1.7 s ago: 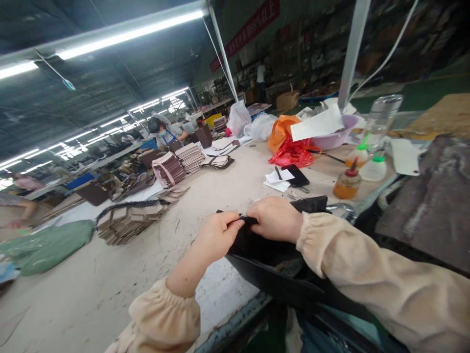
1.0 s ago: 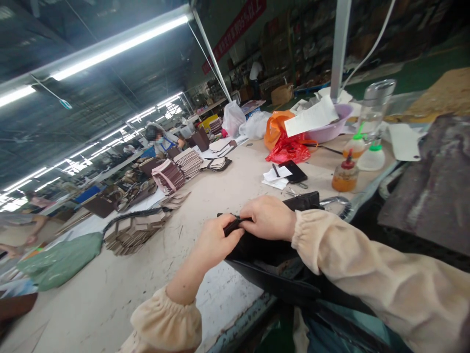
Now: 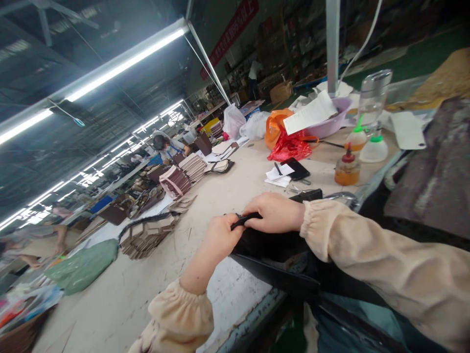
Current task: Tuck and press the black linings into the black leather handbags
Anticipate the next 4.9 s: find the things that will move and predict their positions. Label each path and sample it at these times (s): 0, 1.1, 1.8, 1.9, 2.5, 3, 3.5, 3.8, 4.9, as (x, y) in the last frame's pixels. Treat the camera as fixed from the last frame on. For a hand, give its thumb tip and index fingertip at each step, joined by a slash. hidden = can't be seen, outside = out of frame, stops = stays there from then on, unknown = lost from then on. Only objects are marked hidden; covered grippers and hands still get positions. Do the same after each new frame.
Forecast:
left hand: (243, 227)/(238, 235) (217, 235)/(220, 248) (224, 246)/(218, 254) (223, 247)/(219, 252) (232, 248)/(228, 250) (238, 235)/(230, 251) (227, 244)/(219, 256) (227, 245)/(222, 255) (232, 240)/(227, 251)
right hand: (249, 223)/(244, 220) (240, 224)/(248, 226) (241, 227)/(248, 228) (241, 229)/(248, 228) (241, 234)/(238, 226) (245, 228)/(246, 226) (242, 228)/(245, 225) (239, 227)/(241, 227) (238, 227)/(248, 225)

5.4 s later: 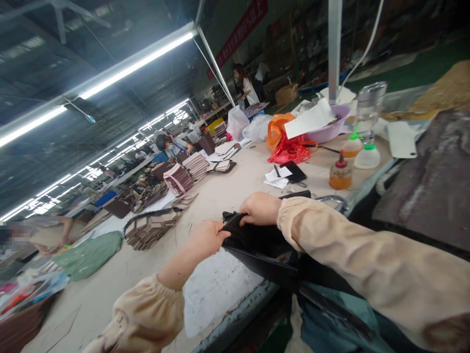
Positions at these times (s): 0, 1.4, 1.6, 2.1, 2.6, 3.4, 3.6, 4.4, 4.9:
black leather handbag with lining: (264, 247) (275, 235) (273, 237) (271, 236) (263, 235) (254, 247) (251, 243) (249, 239) (249, 235)
left hand: (229, 232)/(224, 242) (242, 211)/(233, 222) (236, 215)/(234, 215) (256, 265)/(256, 243) (239, 249)/(239, 246) (278, 292)/(255, 268) (284, 287)/(273, 269) (298, 282)/(309, 288) (302, 284)/(312, 295)
right hand: (240, 222)/(246, 218) (314, 203)/(307, 193) (314, 207)/(307, 195) (297, 202)/(296, 202) (296, 204)/(297, 211) (287, 257)/(272, 232) (284, 259)/(270, 244) (275, 249)/(267, 235) (255, 221)/(255, 211)

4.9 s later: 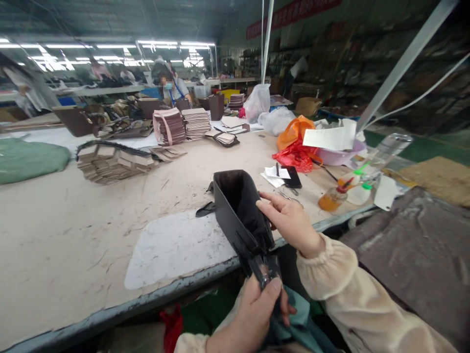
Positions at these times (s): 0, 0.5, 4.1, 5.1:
black leather handbag with lining: (242, 216) (237, 216) (282, 231) (263, 227)
left hand: (277, 279)/(280, 290) (277, 275)/(282, 279) unknown
right hand: (260, 205)/(257, 196) (264, 250)/(265, 221) (310, 291)/(299, 252) (305, 291)/(289, 266)

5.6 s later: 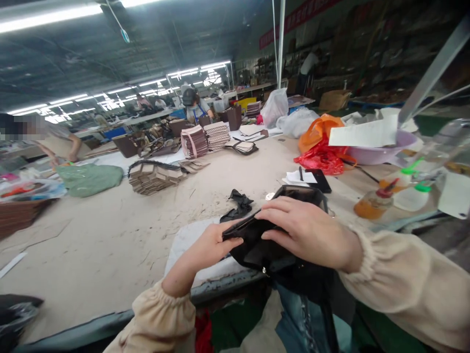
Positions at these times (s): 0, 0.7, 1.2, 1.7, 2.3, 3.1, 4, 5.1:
black leather handbag with lining: (279, 238) (273, 237) (271, 236) (272, 235) (272, 234) (270, 236) (268, 235) (273, 236)
left hand: (244, 241)/(253, 221) (245, 232)/(244, 218) (242, 230)/(245, 218) (242, 229)/(246, 218) (242, 229)/(243, 218) (239, 230)/(242, 217) (238, 231)/(242, 222) (237, 226)/(241, 220)
right hand: (268, 232)/(258, 221) (252, 222)/(254, 224) (251, 220)/(259, 223) (251, 216)/(261, 219) (255, 226)/(244, 221) (244, 234)/(231, 231) (243, 225)/(247, 231) (250, 226)/(251, 226)

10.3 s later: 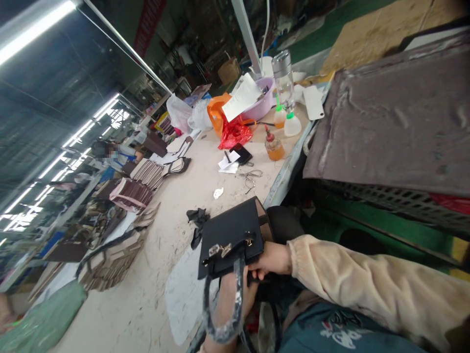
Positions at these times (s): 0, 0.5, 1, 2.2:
black leather handbag with lining: (234, 245) (249, 240) (235, 248) (220, 256)
left hand: (252, 276)/(252, 261) (247, 257)/(255, 249) (235, 247)/(232, 231) (225, 244)/(228, 240)

